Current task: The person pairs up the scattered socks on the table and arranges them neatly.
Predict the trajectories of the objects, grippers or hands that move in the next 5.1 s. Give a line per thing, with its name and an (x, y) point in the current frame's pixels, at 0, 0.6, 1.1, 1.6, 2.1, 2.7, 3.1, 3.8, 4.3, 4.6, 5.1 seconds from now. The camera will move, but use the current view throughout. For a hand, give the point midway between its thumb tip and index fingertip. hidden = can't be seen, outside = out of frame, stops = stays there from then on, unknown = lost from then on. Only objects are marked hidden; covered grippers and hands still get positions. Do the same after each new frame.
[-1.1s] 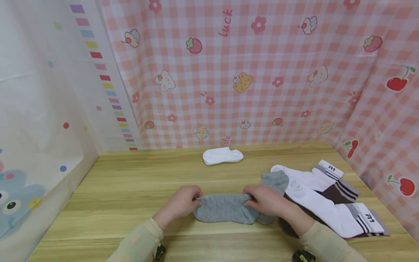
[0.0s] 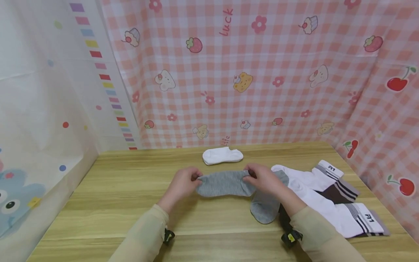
gray ankle sock: (225, 183) (225, 175) stops
left hand: (201, 178) (202, 171) (203, 169) (204, 167) (203, 167) (202, 167) (200, 167) (198, 166) (201, 166) (204, 166) (212, 170)
right hand: (241, 175) (242, 169) (242, 166) (242, 165) (243, 165) (243, 165) (242, 165) (243, 161) (243, 163) (245, 163) (246, 164)

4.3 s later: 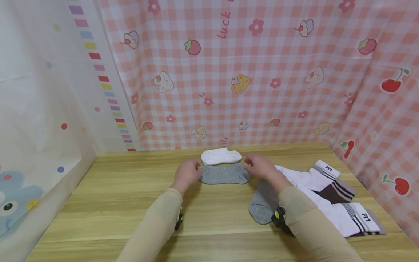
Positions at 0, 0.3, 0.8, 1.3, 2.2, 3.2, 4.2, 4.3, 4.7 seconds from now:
left hand: (200, 167) (203, 167) (211, 171) (219, 175) (231, 185) (241, 193) (248, 200) stops
right hand: (241, 163) (243, 163) (245, 165) (248, 164) (256, 164) (265, 170) (269, 174) stops

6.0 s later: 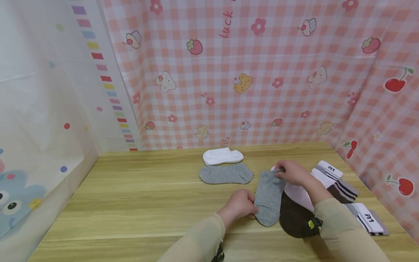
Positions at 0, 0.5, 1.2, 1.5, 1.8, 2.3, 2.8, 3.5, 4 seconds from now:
gray ankle sock: (270, 196) (267, 192) (257, 181) (251, 178) (245, 175) (236, 172) (230, 170) (227, 171) (227, 172)
left hand: (253, 206) (248, 200) (234, 181) (228, 176) (222, 171) (214, 166) (209, 162) stops
right hand: (272, 172) (273, 168) (269, 165) (265, 163) (262, 162) (255, 164) (250, 165) (246, 167) (246, 168)

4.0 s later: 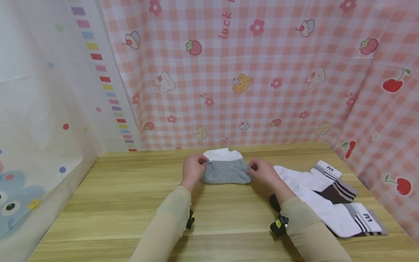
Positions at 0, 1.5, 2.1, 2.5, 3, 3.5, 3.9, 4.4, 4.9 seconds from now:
gray ankle sock: (226, 172) (226, 174) (226, 175) (227, 174) (227, 175) (227, 175) (229, 175) (236, 173) (236, 173)
left hand: (205, 162) (203, 164) (213, 174) (214, 176) (213, 176) (215, 175) (218, 173) (223, 173) (230, 176)
right hand: (245, 168) (247, 166) (237, 169) (235, 172) (235, 173) (236, 172) (239, 173) (242, 172) (246, 171)

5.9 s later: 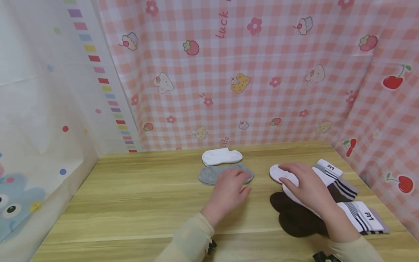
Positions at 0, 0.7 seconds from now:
left hand: (248, 179) (257, 183)
right hand: (275, 171) (298, 173)

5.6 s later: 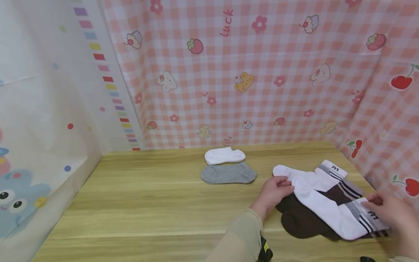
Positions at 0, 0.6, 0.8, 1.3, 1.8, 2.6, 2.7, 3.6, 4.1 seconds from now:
white crew sock with black stripes: (332, 213) (331, 210) (330, 208) (328, 204) (324, 200) (316, 195) (315, 194) (301, 194) (293, 193)
left hand: (286, 180) (285, 181) (285, 181) (283, 183) (280, 180) (272, 178) (271, 178) (257, 177) (250, 178)

